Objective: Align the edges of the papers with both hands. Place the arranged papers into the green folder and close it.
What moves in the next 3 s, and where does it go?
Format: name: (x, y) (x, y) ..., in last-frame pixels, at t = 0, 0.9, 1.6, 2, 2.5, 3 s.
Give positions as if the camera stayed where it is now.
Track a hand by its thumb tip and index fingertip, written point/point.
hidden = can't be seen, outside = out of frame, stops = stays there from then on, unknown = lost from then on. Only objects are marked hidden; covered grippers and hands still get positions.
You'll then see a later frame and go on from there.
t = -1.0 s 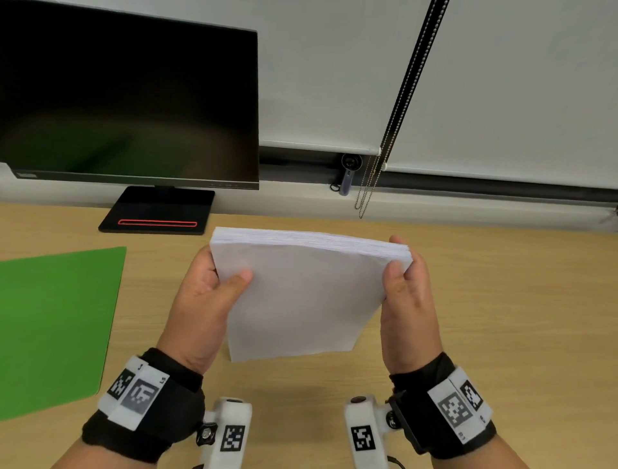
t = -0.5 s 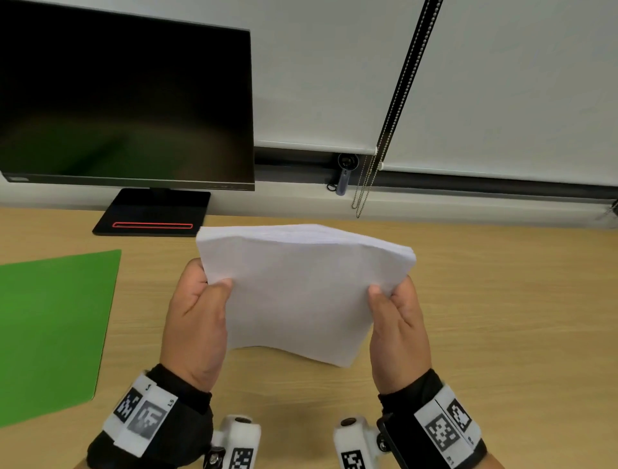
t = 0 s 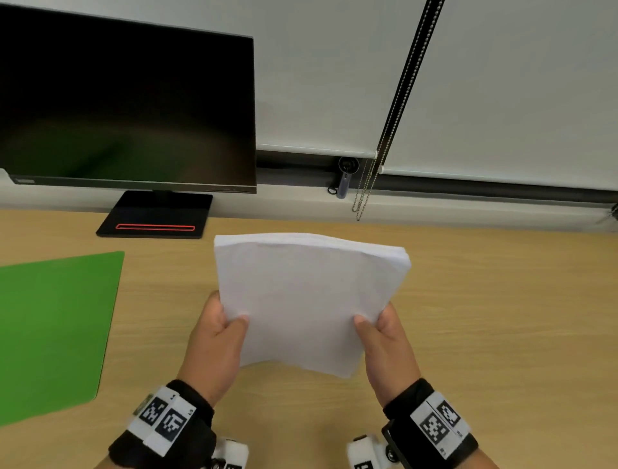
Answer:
stack of white papers: (305, 303) (156, 324) (21, 331) (48, 331) (74, 325) hidden
green folder: (50, 334) (50, 334) outside outside outside (8, 336)
left hand: (244, 314)/(254, 290) outside outside outside outside outside
right hand: (360, 316)/(354, 294) (213, 328)/(201, 315) (77, 316)/(72, 316) (100, 315)/(95, 315) (98, 313)/(92, 319) (97, 317)/(91, 333)

